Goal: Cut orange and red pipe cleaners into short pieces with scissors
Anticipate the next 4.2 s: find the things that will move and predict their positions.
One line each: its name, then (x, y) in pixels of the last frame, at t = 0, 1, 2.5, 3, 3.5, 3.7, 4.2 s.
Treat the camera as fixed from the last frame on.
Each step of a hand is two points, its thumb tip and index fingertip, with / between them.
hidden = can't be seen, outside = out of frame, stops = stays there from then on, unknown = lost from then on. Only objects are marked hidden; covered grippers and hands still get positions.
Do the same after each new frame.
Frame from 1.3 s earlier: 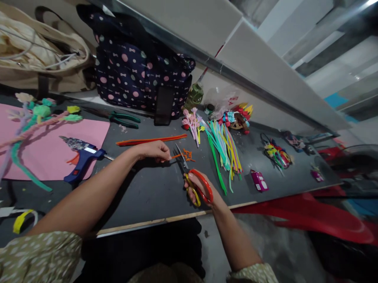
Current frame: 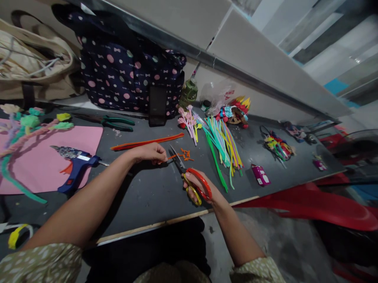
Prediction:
scissors with red and yellow handles: (185, 173) (186, 174) (185, 172) (183, 174) (173, 179) stops
short orange pipe cleaner: (172, 157) (173, 158) (173, 156) (168, 155) (162, 142) stops
left hand: (168, 162)/(163, 163) (166, 163)/(165, 162) (165, 160)/(166, 160) (162, 158)/(162, 158) (160, 145)/(158, 147) stops
right hand: (186, 173)/(186, 179) (187, 173)/(188, 180) (185, 171)/(183, 177) (180, 175)/(182, 179) (173, 186)/(177, 182) (175, 167)/(178, 166) unknown

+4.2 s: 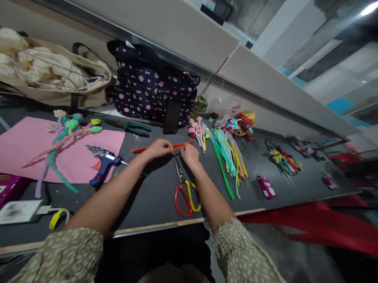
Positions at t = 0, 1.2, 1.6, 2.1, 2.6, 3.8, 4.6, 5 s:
scissors with red and yellow handles: (182, 183) (182, 183) (182, 183) (182, 183) (182, 183) (186, 182) (203, 181) (198, 180)
short orange pipe cleaner: (177, 149) (178, 148) (179, 149) (179, 149) (179, 150) (180, 150) (184, 155) (186, 159)
left hand: (174, 151)/(173, 153) (175, 153)/(173, 154) (176, 154)/(173, 154) (176, 154)/(174, 155) (176, 154)/(174, 155) (178, 153)/(176, 154) (181, 160)/(176, 161) (184, 163)/(178, 164)

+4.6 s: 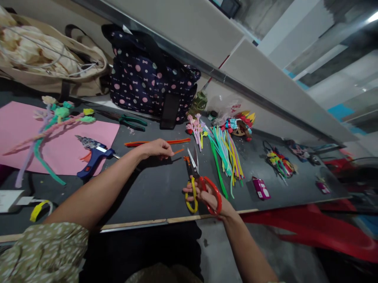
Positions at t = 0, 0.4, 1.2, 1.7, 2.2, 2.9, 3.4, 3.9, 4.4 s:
short orange pipe cleaner: (178, 152) (181, 156) (183, 158) (183, 158) (182, 159) (183, 159) (182, 159) (180, 157) (181, 156)
left hand: (175, 156)/(171, 157) (178, 160)/(172, 161) (180, 162)/(173, 162) (181, 162)/(173, 162) (180, 162)/(173, 163) (181, 162)/(174, 163) (180, 161)/(175, 162) (178, 159)/(174, 161) (181, 158)/(175, 160)
right hand: (196, 192)/(192, 182) (191, 185)/(189, 186) (190, 185)/(189, 187) (190, 185)/(190, 187) (190, 185)/(190, 188) (191, 185)/(191, 189) (189, 185)/(184, 179) (186, 186)/(184, 181) (193, 191)/(191, 189)

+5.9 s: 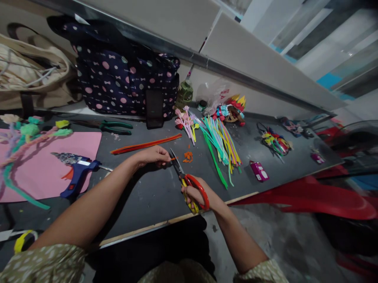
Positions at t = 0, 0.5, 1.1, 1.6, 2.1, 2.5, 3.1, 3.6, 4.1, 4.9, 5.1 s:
scissors with red and yellow handles: (184, 178) (184, 178) (184, 179) (184, 179) (196, 175) (176, 180) (172, 181) stops
left hand: (174, 161)/(168, 164) (173, 161)/(168, 164) (174, 162)/(168, 164) (174, 160)/(170, 162) (160, 149)/(157, 151) (154, 136)/(150, 139) (157, 138)/(153, 142) (174, 153)/(175, 154) (162, 137)/(161, 135) (151, 131)/(150, 132) (151, 131)/(150, 132)
right hand: (185, 189)/(183, 189) (184, 189)/(184, 190) (185, 190)/(180, 186) (184, 191)/(179, 178) (194, 185)/(192, 178) (180, 192)/(178, 175) (156, 147)/(155, 147) (194, 150)/(189, 150) (195, 153)/(185, 146) (172, 156)/(171, 158) (193, 154)/(187, 154)

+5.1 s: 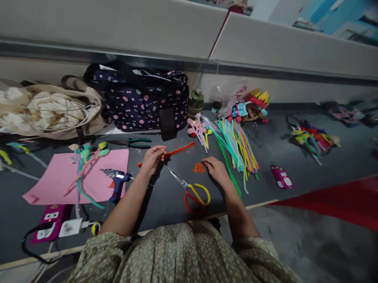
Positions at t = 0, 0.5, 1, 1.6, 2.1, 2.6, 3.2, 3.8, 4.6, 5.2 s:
left hand: (166, 150)/(166, 149) (164, 151)/(163, 149) (164, 151)/(162, 149) (165, 151)/(164, 151) (165, 157)/(164, 156) (162, 159)/(163, 159) (163, 158)/(163, 158) (163, 158)/(163, 158) (161, 156)/(163, 158) (156, 155)/(162, 154)
right hand: (206, 164)/(200, 164) (205, 157)/(201, 154) (188, 154)/(183, 152) (193, 150)/(188, 148) (200, 150)/(195, 148) (196, 152)/(192, 150) (204, 165)/(202, 156) (205, 167)/(202, 162) (198, 175)/(193, 172) (186, 152)/(181, 149)

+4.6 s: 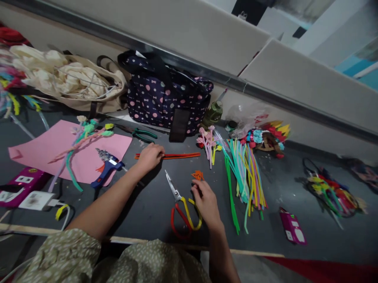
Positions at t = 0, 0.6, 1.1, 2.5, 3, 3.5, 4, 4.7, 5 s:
long red pipe cleaner: (168, 155) (164, 152) (160, 146) (153, 144) (151, 145) (154, 148) (157, 150) (156, 142) (156, 142)
long orange pipe cleaner: (168, 157) (162, 159) (162, 159) (153, 145) (150, 148) (153, 150) (157, 152) (154, 153) (150, 151)
left hand: (162, 154)/(163, 157) (158, 152)/(164, 152) (158, 149)/(165, 148) (158, 148)/(163, 145) (156, 148)/(161, 150) (160, 151)/(165, 149) (166, 151)/(169, 150) (159, 142)/(164, 142) (160, 143)/(164, 142)
right hand: (196, 188)/(191, 182) (189, 159)/(185, 154) (181, 155)/(179, 157) (177, 152)/(177, 153) (186, 153)/(184, 152) (182, 154)/(180, 156) (190, 153)/(188, 155) (178, 162)/(178, 161) (177, 155)/(176, 155)

